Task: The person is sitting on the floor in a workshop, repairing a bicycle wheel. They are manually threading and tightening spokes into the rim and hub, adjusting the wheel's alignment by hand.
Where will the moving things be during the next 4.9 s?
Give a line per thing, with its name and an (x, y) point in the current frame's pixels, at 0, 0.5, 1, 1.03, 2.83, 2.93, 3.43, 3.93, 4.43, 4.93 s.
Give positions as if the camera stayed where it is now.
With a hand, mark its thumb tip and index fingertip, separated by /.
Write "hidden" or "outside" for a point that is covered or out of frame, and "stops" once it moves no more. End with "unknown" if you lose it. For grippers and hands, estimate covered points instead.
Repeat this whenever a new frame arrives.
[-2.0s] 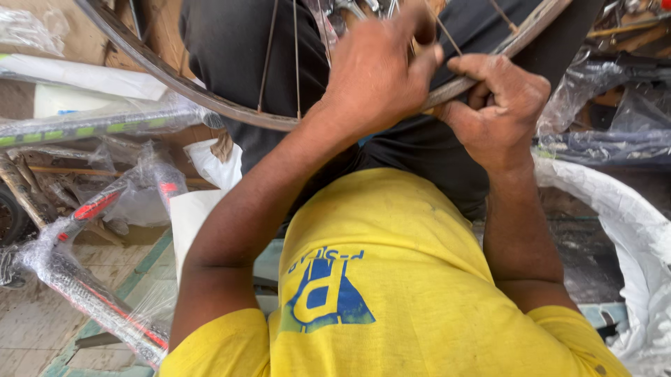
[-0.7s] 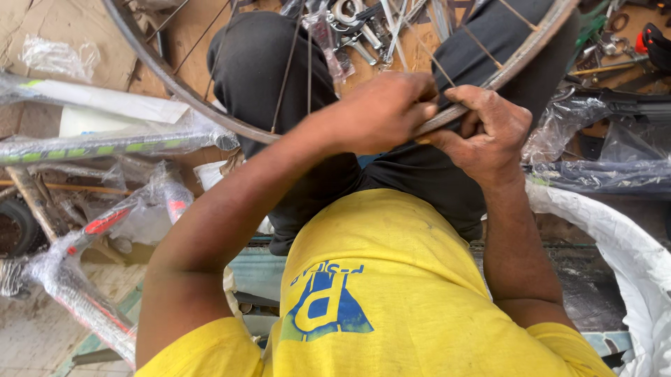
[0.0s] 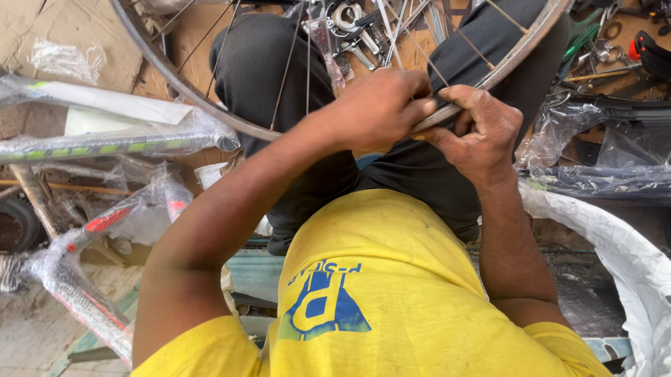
spoked bicycle wheel: (335, 37) (332, 38) (333, 37) (332, 38) (340, 19) (344, 17) (338, 15) (346, 0) outside outside
left hand: (436, 103)/(419, 103) (435, 104)/(411, 110) (433, 104)/(417, 105) (432, 105)/(418, 106) outside outside outside outside outside outside
right hand: (411, 128)/(444, 94) (411, 126)/(442, 94) (410, 127)/(443, 92) (410, 128)/(443, 93) (505, 115)/(545, 91) (541, 109)/(552, 91) outside outside outside outside

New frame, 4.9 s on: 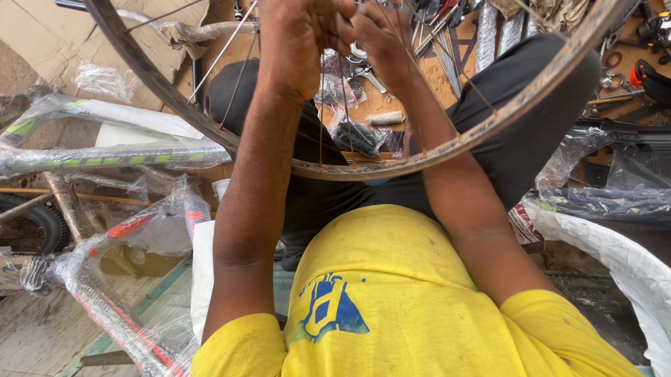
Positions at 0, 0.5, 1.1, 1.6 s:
spoked bicycle wheel: (351, 42) (350, 42) (352, 53) (350, 62)
left hand: outside/(337, 14) outside/(335, 2) outside/(341, 20) (342, 6)/(344, 35)
right hand: (358, 18)/(362, 36) (452, 45)/(435, 67) (458, 36)/(450, 51) (458, 33)/(456, 60)

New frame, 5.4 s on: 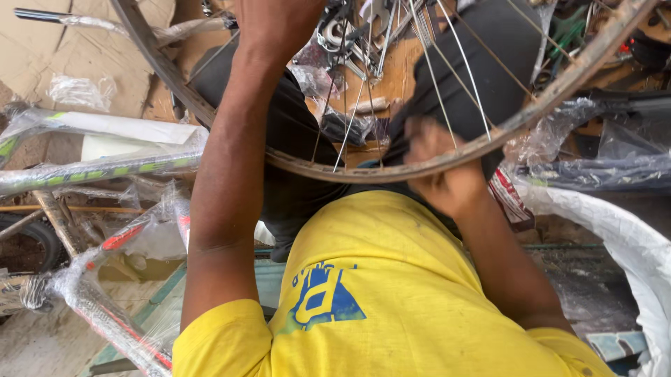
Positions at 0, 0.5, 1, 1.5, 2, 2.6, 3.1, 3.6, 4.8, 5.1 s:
spoked bicycle wheel: (362, 37) (356, 47) (348, 46) (345, 51) (330, 55) (338, 60) (334, 58) (335, 66) (333, 72) (335, 74)
small metal spoke nipple: hidden hidden hidden hidden hidden hidden (544, 131) (468, 149) (452, 137) (452, 137)
right hand: (434, 135)/(425, 140) (475, 101)/(481, 97) (474, 96)/(496, 94) (467, 109)/(481, 118) (565, 96)/(556, 92) (588, 90)/(591, 78) (553, 136)/(557, 125) (470, 158)/(477, 154) (451, 149)/(462, 158) (450, 146)/(465, 153)

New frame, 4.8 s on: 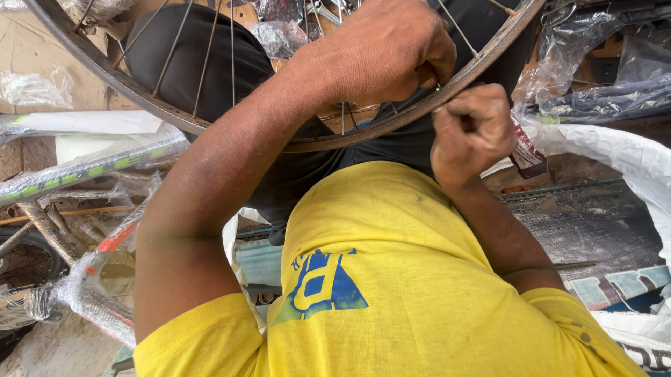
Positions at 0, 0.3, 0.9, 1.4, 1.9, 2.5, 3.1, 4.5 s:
spoked bicycle wheel: (283, 31) (287, 33) (291, 38) (289, 41) (290, 42) (290, 34) (290, 8) (297, 12)
left hand: (425, 78)/(441, 73) (424, 77)/(441, 74) (423, 81)/(436, 74) (422, 79)/(440, 74) (427, 82)/(440, 77) (425, 84)/(430, 81) (440, 89)/(428, 74) (436, 78)/(438, 75)
right hand: (440, 103)/(453, 112) (437, 101)/(456, 107) (441, 101)/(459, 103) (443, 101)/(461, 101) (444, 103)/(461, 103) (441, 106)/(449, 97) stops

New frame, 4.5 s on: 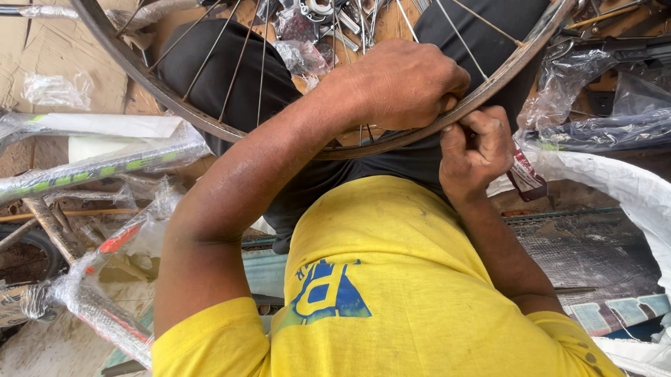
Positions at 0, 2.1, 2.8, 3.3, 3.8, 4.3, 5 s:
spoked bicycle wheel: (320, 31) (270, 14) (274, 15) (277, 15) (267, 18) outside outside
left hand: (447, 100)/(449, 96) outside (401, 36)/(409, 17) (386, 19)/outside (397, 30)/outside (405, 47)/outside (415, 76)/(428, 37)
right hand: (448, 118)/(458, 119) (499, 20)/(498, 0) (486, 24)/(490, 24) (491, 25)/(479, 15) (509, 45)/(506, 37) (446, 58)/(465, 54) (447, 60)/(460, 52)

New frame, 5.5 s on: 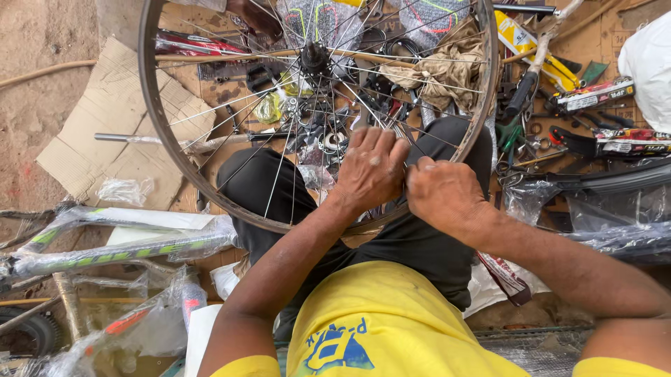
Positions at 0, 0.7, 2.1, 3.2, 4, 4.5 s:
spoked bicycle wheel: (315, 61) (328, 65) (323, 67) (328, 63) stops
left hand: (401, 166)/(397, 149) (431, 191)/(423, 188) (428, 180)/(424, 180) (429, 187)/(429, 184) (429, 187)/(426, 184) (434, 190)/(428, 185)
right hand: (418, 185)/(423, 183) (511, 199)/(510, 180) (443, 200)/(443, 195) (436, 199)/(451, 182) (433, 194)/(450, 185) (437, 200)/(441, 196)

